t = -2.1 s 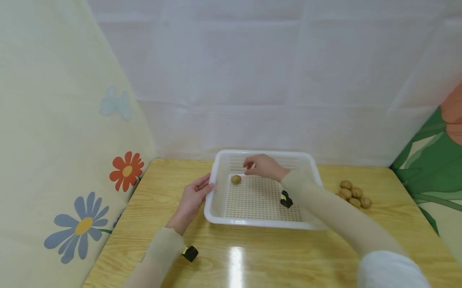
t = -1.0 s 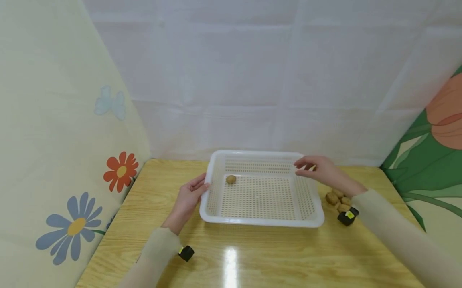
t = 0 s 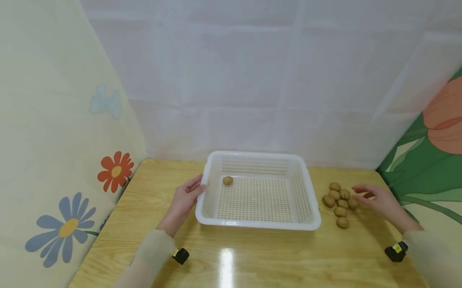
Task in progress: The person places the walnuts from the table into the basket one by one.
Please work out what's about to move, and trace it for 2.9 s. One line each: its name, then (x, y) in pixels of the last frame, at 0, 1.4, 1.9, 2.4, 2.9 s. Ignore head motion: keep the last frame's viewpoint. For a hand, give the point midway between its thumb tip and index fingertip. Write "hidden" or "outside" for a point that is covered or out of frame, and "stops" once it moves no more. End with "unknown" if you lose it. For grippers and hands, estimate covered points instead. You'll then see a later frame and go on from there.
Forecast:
brown walnut: (353, 202) (349, 194) (324, 182) (290, 169) (263, 166)
right hand: (344, 192) (343, 193) (317, 179) (282, 169) (255, 165)

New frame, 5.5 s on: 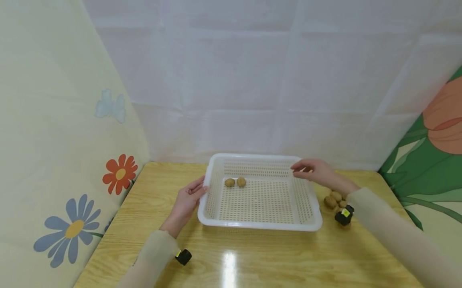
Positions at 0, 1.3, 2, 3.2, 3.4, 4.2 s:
brown walnut: (346, 196) (346, 196) (347, 194) (322, 178) (310, 173) (264, 169)
right hand: (285, 173) (338, 191) (340, 192) (315, 176) (304, 172) (257, 168)

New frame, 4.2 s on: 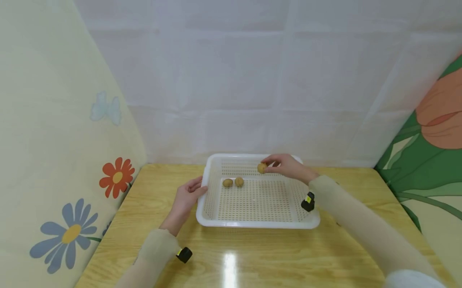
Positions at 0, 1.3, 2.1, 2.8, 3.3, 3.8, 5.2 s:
brown walnut: (262, 168) (248, 182) stops
brown walnut: (333, 186) (333, 186) (333, 186) (333, 186) (333, 186) (332, 185) (319, 172)
right hand: (255, 167) (241, 180) (267, 168) (313, 172) (326, 181) (326, 183) (312, 172)

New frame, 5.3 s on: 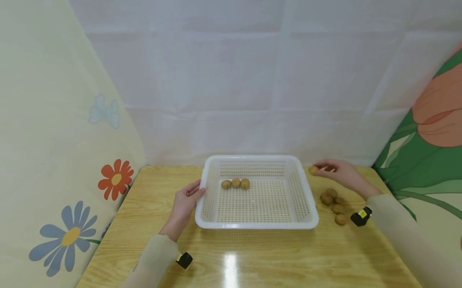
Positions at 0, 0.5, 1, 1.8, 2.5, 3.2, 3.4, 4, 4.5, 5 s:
brown walnut: (313, 170) (286, 165) (265, 167) (252, 183) stops
right hand: (306, 169) (279, 165) (257, 168) (243, 183) (246, 176) (274, 167) (287, 169) (319, 182) (328, 193) (325, 192)

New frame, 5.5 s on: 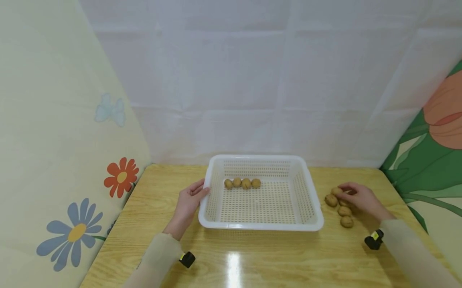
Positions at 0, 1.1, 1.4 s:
brown walnut: (337, 192) (313, 176) hidden
right hand: (330, 191) (306, 175) unknown

